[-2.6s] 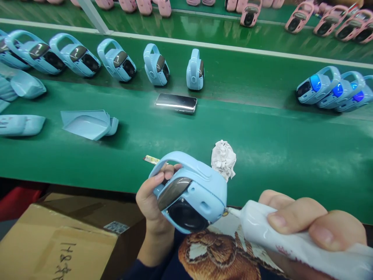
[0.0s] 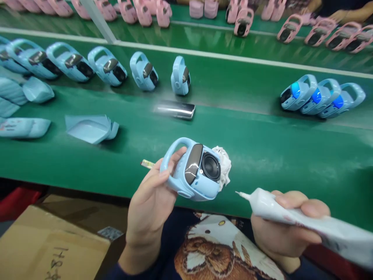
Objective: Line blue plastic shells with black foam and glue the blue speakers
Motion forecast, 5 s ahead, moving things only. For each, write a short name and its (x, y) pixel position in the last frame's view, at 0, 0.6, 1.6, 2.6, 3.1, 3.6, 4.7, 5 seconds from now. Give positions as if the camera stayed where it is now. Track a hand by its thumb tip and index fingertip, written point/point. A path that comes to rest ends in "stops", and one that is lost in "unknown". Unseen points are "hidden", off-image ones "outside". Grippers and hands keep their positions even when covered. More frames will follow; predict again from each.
white glue tube: (309, 226) (326, 184) (325, 184) hidden hidden outside (319, 257) (333, 261)
blue speaker with handle: (194, 170) (214, 85) (199, 79) stops
blue speaker with handle: (298, 93) (298, 93) (286, 89) (232, 183) (232, 187) (229, 185) (243, 167) (240, 168)
left hand: (172, 167)/(181, 153) (224, 76)/(218, 78) (285, 80)/(286, 76) (209, 158)/(205, 162) (209, 156)/(207, 164) (209, 151)/(204, 161) (244, 169)/(234, 157) (236, 161)/(228, 153)
right hand: (312, 229)/(298, 202) (310, 176)/(300, 177) (312, 173)/(294, 174) unknown

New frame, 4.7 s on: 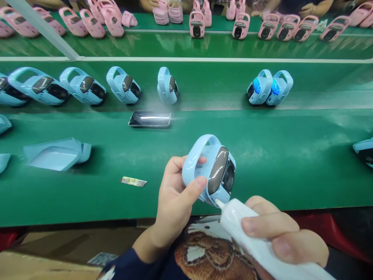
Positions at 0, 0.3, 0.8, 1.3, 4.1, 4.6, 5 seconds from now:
white glue tube: (268, 247) (278, 249) (278, 252) (277, 255) (268, 163) (267, 163) (253, 159)
blue speaker with handle: (210, 171) (208, 172) (207, 172) (206, 172) (176, 86) stops
left hand: (204, 175)/(199, 163) (196, 169)/(193, 160) (188, 163)/(186, 160) (186, 164)/(184, 160) unknown
right hand: (291, 266)/(279, 256) (307, 279)/(314, 267) unknown

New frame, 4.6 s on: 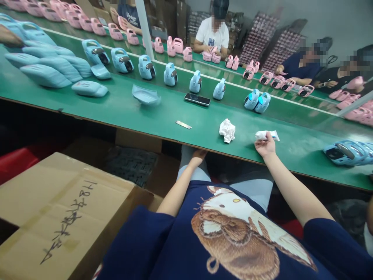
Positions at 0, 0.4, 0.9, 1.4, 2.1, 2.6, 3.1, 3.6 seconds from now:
white glue tube: (267, 136) (259, 132) (261, 135) (261, 135) (275, 99) (269, 99) (263, 100) (263, 106)
blue speaker with handle: (252, 100) (252, 100) (252, 100) (245, 94) (222, 109) stops
right hand: (268, 130)/(265, 135) (260, 128)/(257, 132) (264, 130)/(256, 135) (264, 129)/(254, 135) (268, 97)/(266, 102) unknown

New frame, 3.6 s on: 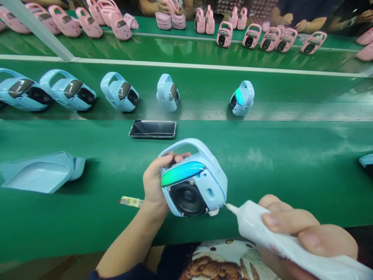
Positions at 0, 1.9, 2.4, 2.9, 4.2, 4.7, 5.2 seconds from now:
white glue tube: (297, 249) hidden (305, 221) (322, 210) outside outside outside
blue speaker with handle: (194, 180) (197, 165) (193, 150) (192, 95) (181, 91) stops
blue speaker with handle: (242, 99) (242, 99) (242, 99) (242, 99) (259, 158) (264, 172) (263, 173)
left hand: (176, 157)/(173, 163) (170, 158)/(175, 156) (181, 132)/(181, 136) (196, 93)/(193, 85) (259, 132)/(249, 136) (261, 145)/(258, 151) (256, 146)/(259, 151)

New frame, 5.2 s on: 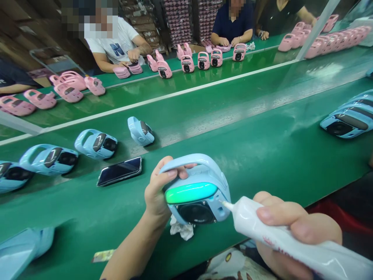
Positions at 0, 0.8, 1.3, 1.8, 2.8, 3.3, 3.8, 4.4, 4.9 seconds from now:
white glue tube: (297, 241) (301, 262) (254, 271) (237, 270) (242, 278) (257, 178) (246, 175) stops
blue speaker with handle: (196, 191) (194, 188) (204, 175) (209, 176) (209, 174) (175, 136) (156, 124) stops
left hand: (176, 171)/(177, 176) (174, 166)/(173, 165) (190, 183)/(189, 172) (186, 188)/(191, 177) (174, 173)/(175, 170) (164, 129)/(163, 131) (155, 119)/(151, 117) (159, 183)/(162, 176) (165, 182)/(168, 179)
right hand: (302, 267)/(286, 230) outside/(323, 262) outside outside outside (256, 174)/(255, 174) (246, 173)/(240, 173) (245, 172)/(243, 174) (247, 172)/(242, 171)

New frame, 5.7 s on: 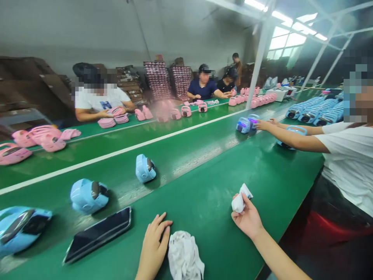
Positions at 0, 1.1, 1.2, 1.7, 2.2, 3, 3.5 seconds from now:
white glue tube: (241, 198) (243, 202) (243, 201) (237, 217) (225, 272) (223, 260) (224, 257)
left hand: (167, 225)/(172, 224) (173, 266)/(174, 264) (172, 262)/(173, 265) outside outside outside outside
right hand: (242, 193)/(239, 194) (241, 197)/(241, 198) (241, 198)/(241, 198) (233, 228)/(228, 222) outside/(203, 273) (204, 277)/(202, 265) (207, 274)/(204, 262)

